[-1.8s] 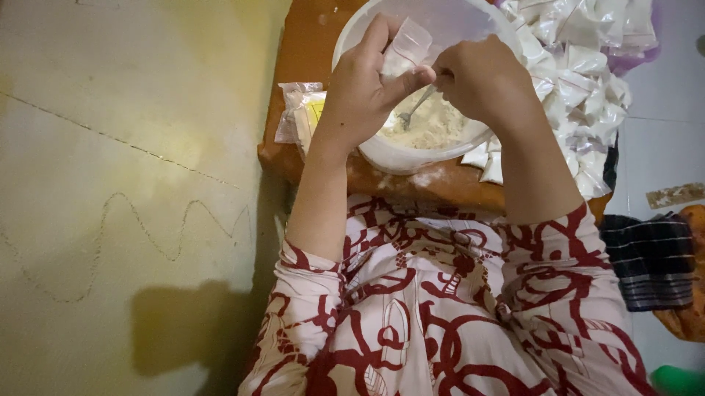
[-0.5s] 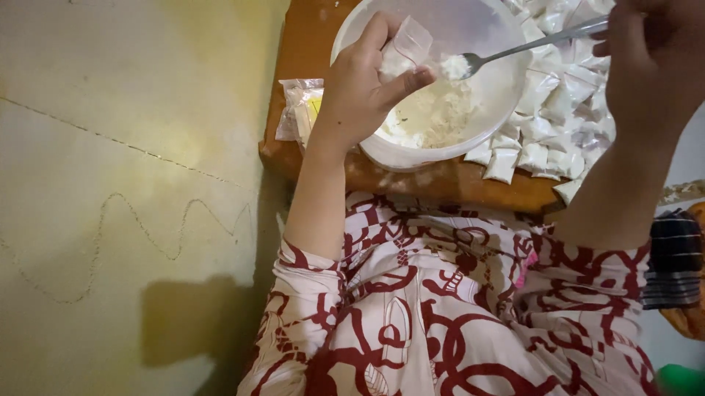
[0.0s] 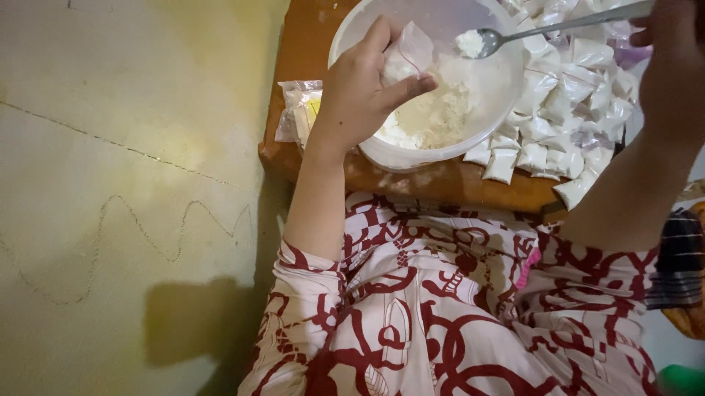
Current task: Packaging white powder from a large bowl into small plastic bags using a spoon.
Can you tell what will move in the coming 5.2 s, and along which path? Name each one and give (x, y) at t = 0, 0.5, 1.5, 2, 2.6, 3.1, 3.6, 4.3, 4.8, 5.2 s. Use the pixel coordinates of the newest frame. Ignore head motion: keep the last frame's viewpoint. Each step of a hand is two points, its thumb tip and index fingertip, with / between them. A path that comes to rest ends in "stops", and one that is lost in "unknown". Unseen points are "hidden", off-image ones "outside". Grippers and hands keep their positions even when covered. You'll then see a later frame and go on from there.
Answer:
long metal spoon: (556, 27) (518, 16) (537, 10) (443, 59) (426, 92) (409, 80) (469, 29) (510, 10) (492, 46) (515, 17)
small zip bag with white powder: (408, 54) (406, 60) (399, 42) (401, 42) (392, 40) (388, 41) (384, 42) (406, 55) (397, 54) (394, 49)
left hand: (439, 84)/(403, 52) (444, 85)/(403, 50) (411, 56)/(400, 15) (437, 70)/(411, 27) (429, 68)/(407, 26) (422, 70)/(401, 29) (419, 65)/(400, 17) (440, 82)/(404, 45) (434, 68)/(401, 34) (426, 74)/(399, 30)
right hand: outside outside (639, 14)/(626, 12) (464, 33)/(461, 23) (451, 65)/(448, 66) (445, 41)/(443, 34) outside outside (579, 35)/(584, 63) outside/(598, 1)

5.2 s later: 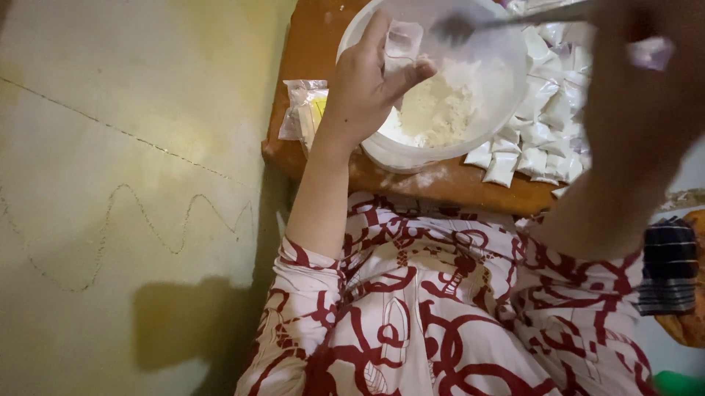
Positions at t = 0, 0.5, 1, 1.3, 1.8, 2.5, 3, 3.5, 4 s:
long metal spoon: (518, 20) (442, 90) (424, 103) (418, 98) (496, 30) (538, 26) (486, 68) (563, 21) (460, 80)
small zip bag with white powder: (401, 47) (403, 50) (401, 51) (403, 51) (401, 50) (419, 65) (416, 61) (413, 53) (403, 49)
left hand: (432, 71)/(406, 30) (440, 75)/(407, 22) (436, 77)/(405, 40) (436, 78)/(404, 38) (434, 76)/(408, 38) (450, 100)/(413, 47) (452, 96)/(415, 44) (441, 74)/(406, 47) (436, 71)/(406, 19)
right hand: outside/(598, 6) (464, 63)/(465, 58) (448, 84)/(451, 83) (447, 71)/(444, 62) outside/(561, 1) outside (551, 38)/(558, 69) (670, 61)/(644, 72) (483, 61)/(493, 65)

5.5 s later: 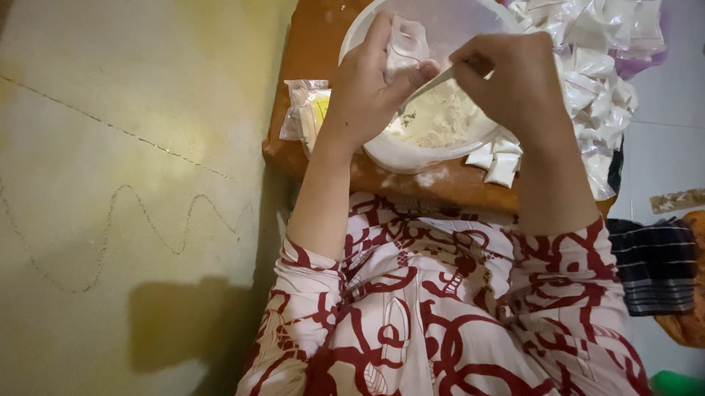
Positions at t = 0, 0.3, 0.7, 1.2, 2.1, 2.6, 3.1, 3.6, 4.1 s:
long metal spoon: (430, 85) (492, 45) (544, 51) (553, 45) (495, 73) (523, 67) (455, 98) (455, 103) (451, 105)
small zip bag with white powder: (405, 47) (405, 49) (404, 51) (410, 56) (415, 59) (412, 53) (411, 48) (409, 40) (419, 46)
left hand: (437, 69)/(416, 33) (436, 68)/(414, 37) (435, 72)/(410, 36) (441, 78)/(407, 32) (449, 78)/(412, 46) (444, 80)/(412, 47) (444, 74)/(413, 41) (440, 62)/(406, 16) (433, 74)/(410, 22)
right hand: (461, 68)/(457, 53) (537, 27)/(542, 14) (619, 40)/(630, 27) (634, 29)/(644, 17) (564, 73)/(571, 105) (573, 42)/(561, 39) (485, 83)/(472, 77) (477, 66)/(470, 65) (436, 60)/(441, 51)

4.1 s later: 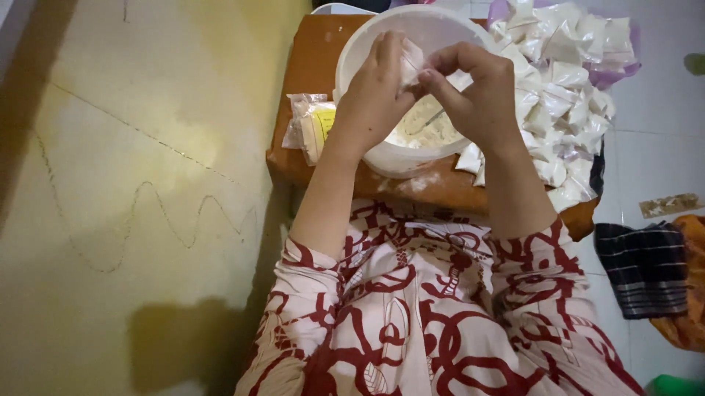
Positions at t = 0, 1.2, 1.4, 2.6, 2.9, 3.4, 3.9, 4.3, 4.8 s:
small zip bag with white powder: (411, 64) (409, 80) (412, 78) (419, 83) (420, 82) (422, 84) (422, 80) (420, 87) (420, 92)
left hand: (424, 89)/(403, 43) (400, 58)/(397, 67) (403, 60)/(403, 67) (418, 77)/(414, 57) (415, 75)/(413, 56) (417, 81)/(413, 56) (412, 75)/(408, 58) (418, 81)/(409, 59) (416, 86)/(407, 61)
right hand: (426, 76)/(431, 68) (433, 75)/(440, 33) (432, 75)/(444, 24) (433, 77)/(449, 25) (437, 73)/(455, 18) (434, 76)/(453, 24) (436, 74)/(457, 20) (437, 80)/(460, 16) (432, 84)/(452, 24)

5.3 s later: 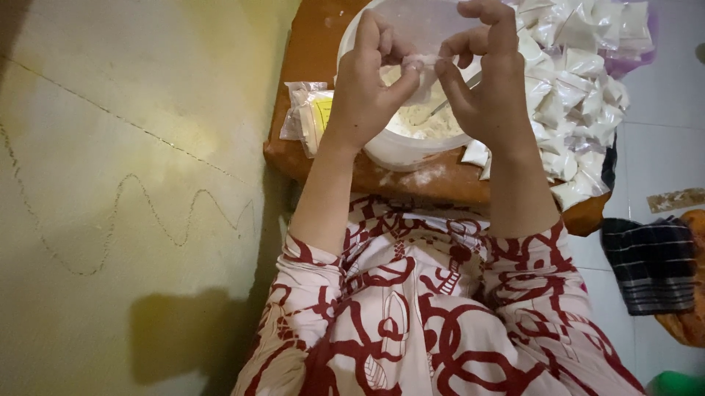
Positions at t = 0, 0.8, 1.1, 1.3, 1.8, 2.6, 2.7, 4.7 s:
left hand: (416, 68)/(391, 52) (408, 64)/(383, 49) (418, 75)/(393, 61) (422, 77)/(399, 59) (414, 70)/(392, 52) (406, 66)/(377, 59) (405, 64)/(377, 59) (440, 86)/(426, 48)
right hand: (444, 65)/(466, 13) (451, 59)/(480, 6) (437, 71)/(456, 13) (437, 71)/(449, 20) (446, 65)/(468, 14) (456, 55)/(472, 14) (449, 58)/(438, 32) (670, 74)/(665, 90)

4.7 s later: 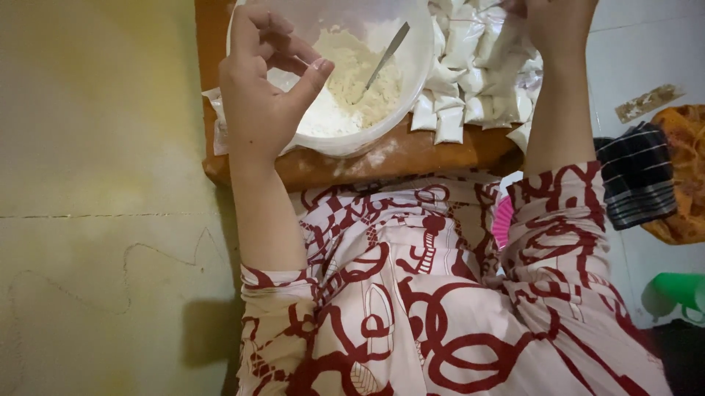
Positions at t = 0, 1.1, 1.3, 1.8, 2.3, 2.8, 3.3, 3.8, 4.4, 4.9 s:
small empty clear zip bag: hidden hidden hidden hidden (217, 120) (186, 126) (298, 37) outside (301, 29) (309, 26)
left hand: (327, 66)/(287, 31) (271, 81)/(238, 75) (216, 119)/(190, 116) (229, 145)/(220, 131) (226, 137)/(207, 121) (182, 127)/(133, 116) (285, 49)/(256, 5) (282, 7)/outside (280, 19)/outside (289, 19)/(282, 6)
right hand: outside (320, 83)/(332, 85) (321, 82)/(332, 84) (325, 87)/(334, 84) (321, 92)/(332, 89) (322, 86)/(332, 84) (316, 55)/(317, 20) (332, 36)/(338, 24) (335, 19)/(333, 1) (332, 23)/outside

